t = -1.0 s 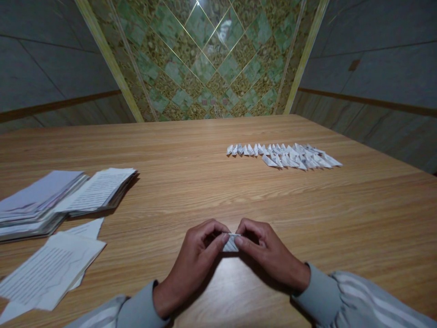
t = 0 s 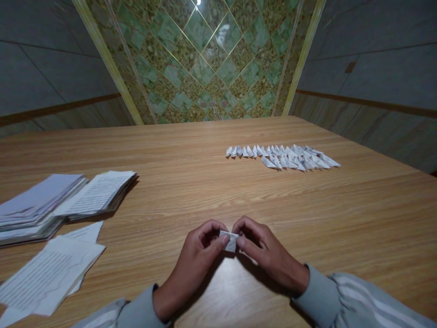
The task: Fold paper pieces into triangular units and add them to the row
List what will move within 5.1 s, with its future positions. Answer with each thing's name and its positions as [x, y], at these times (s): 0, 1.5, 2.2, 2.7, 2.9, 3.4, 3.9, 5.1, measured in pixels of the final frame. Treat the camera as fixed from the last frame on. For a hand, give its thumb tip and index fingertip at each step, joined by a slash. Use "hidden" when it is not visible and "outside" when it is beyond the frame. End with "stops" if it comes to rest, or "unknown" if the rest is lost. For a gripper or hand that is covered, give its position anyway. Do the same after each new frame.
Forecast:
small folded paper boat: [229, 241] [232, 241] [233, 237] [232, 242] [232, 237] [233, 235] [233, 237] [230, 233]
right hand: [232, 238]/[236, 243] [235, 234]/[241, 244] [236, 233]/[240, 238] [235, 235]/[239, 241] [238, 236]/[240, 241] [237, 230]/[239, 240] [237, 230]/[242, 239] [238, 225]/[240, 234]

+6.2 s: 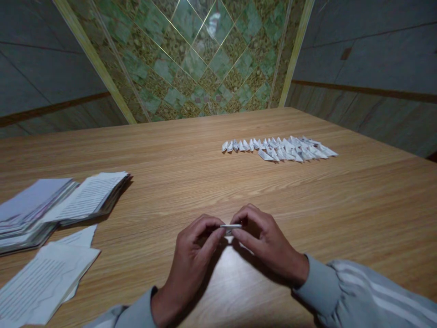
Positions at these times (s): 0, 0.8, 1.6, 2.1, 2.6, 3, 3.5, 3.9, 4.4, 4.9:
small folded paper boat: [231, 230] [233, 228] [231, 230] [238, 223] [232, 229] [229, 225] [227, 227] [233, 221] [227, 227] [228, 230]
left hand: [225, 228]/[226, 235] [232, 241]/[227, 225] [230, 235]/[231, 229] [235, 241]/[224, 213] [231, 238]/[231, 221] [227, 232]/[229, 222] [224, 227]/[221, 220] [229, 233]/[227, 218] [224, 229]/[231, 216] [234, 239]/[233, 213]
right hand: [233, 231]/[233, 232] [231, 236]/[231, 227] [230, 242]/[226, 221] [244, 223]/[234, 217] [239, 229]/[231, 219] [236, 226]/[234, 226] [238, 230]/[232, 214] [238, 220]/[236, 219] [230, 234]/[227, 225] [230, 237]/[225, 222]

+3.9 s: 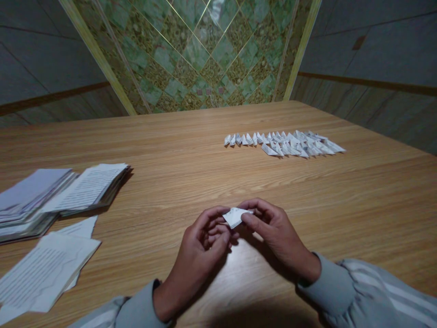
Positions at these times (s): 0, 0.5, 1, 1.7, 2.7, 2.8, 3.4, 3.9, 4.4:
small folded paper boat: [236, 217] [229, 223] [230, 226] [229, 222] [230, 230] [228, 230] [235, 234] [234, 228] [234, 238]
left hand: [231, 229]/[229, 213] [226, 224]/[233, 211] [236, 235]/[236, 208] [229, 230]/[236, 212] [233, 230]/[224, 228] [234, 233]/[224, 230] [236, 233]/[234, 240] [234, 234]/[228, 241] [233, 233]/[233, 242]
right hand: [241, 216]/[239, 214] [233, 229]/[229, 220] [233, 233]/[228, 217] [239, 218]/[232, 213] [241, 231]/[232, 228] [237, 229]/[234, 221] [236, 224]/[241, 235] [235, 227]/[239, 234] [233, 235]/[235, 238]

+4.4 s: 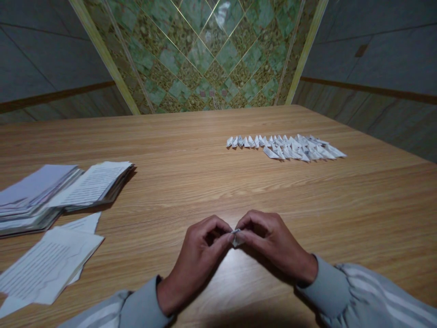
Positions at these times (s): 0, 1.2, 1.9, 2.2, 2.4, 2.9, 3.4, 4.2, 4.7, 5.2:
small folded paper boat: [236, 238] [234, 216] [234, 219] [234, 223] [232, 223] [231, 227] [236, 226] [233, 223] [267, 156] [271, 154]
left hand: [235, 233]/[234, 242] [219, 213]/[213, 218] [231, 228]/[220, 220] [232, 229]/[223, 224] [229, 226]/[220, 223] [234, 228]/[229, 227] [235, 228]/[231, 228] [225, 215]/[225, 216] [218, 214]/[221, 203] [219, 215]/[224, 209]
right hand: [235, 235]/[237, 238] [248, 224]/[244, 215] [239, 225]/[241, 233] [236, 230]/[239, 224] [236, 227]/[238, 230] [236, 228]/[236, 224] [239, 228]/[243, 238] [247, 222]/[246, 228] [269, 159]/[270, 156] [272, 157]/[276, 152]

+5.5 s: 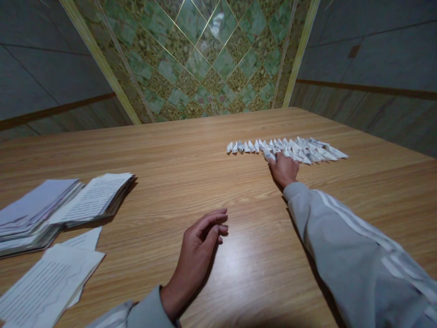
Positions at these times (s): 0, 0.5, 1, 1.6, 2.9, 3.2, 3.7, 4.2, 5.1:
printed paper sheet: [96, 197] [96, 197] [96, 197] [96, 197] hidden [92, 197] [89, 198] [225, 232] [237, 237]
right hand: [272, 159]/[275, 158] [272, 158]/[274, 158] [271, 158]/[272, 160] [268, 161]/[271, 158] [244, 239]/[241, 245] [243, 241]/[239, 245] [243, 240]/[239, 243] [247, 244]/[235, 228] [257, 245]/[256, 251]

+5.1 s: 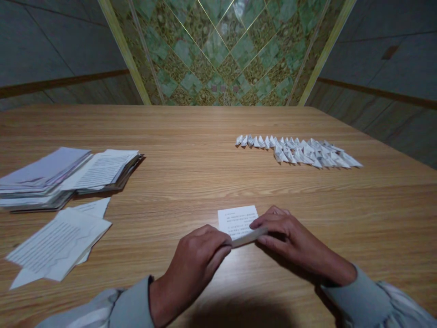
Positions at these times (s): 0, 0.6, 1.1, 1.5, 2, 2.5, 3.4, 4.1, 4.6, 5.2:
printed paper sheet: [239, 227] [242, 224] [240, 222] [240, 222] [241, 224] [242, 226] [242, 221] [240, 230] [251, 243] [250, 240]
left hand: [229, 246]/[231, 249] [229, 231]/[235, 225] [231, 238]/[239, 224] [234, 254]/[247, 235] [236, 260]/[247, 235] [231, 271]/[242, 236] [233, 234]/[233, 239] [229, 238]/[230, 246] [239, 250]/[242, 247] [246, 266]/[246, 259]
right hand: [257, 237]/[254, 243] [254, 224]/[257, 231] [254, 218]/[259, 225] [253, 217]/[259, 224] [258, 220]/[257, 219] [251, 243]/[249, 244] [247, 237]/[247, 235] [255, 236]/[254, 239] [255, 258]/[248, 244] [253, 240]/[252, 233]

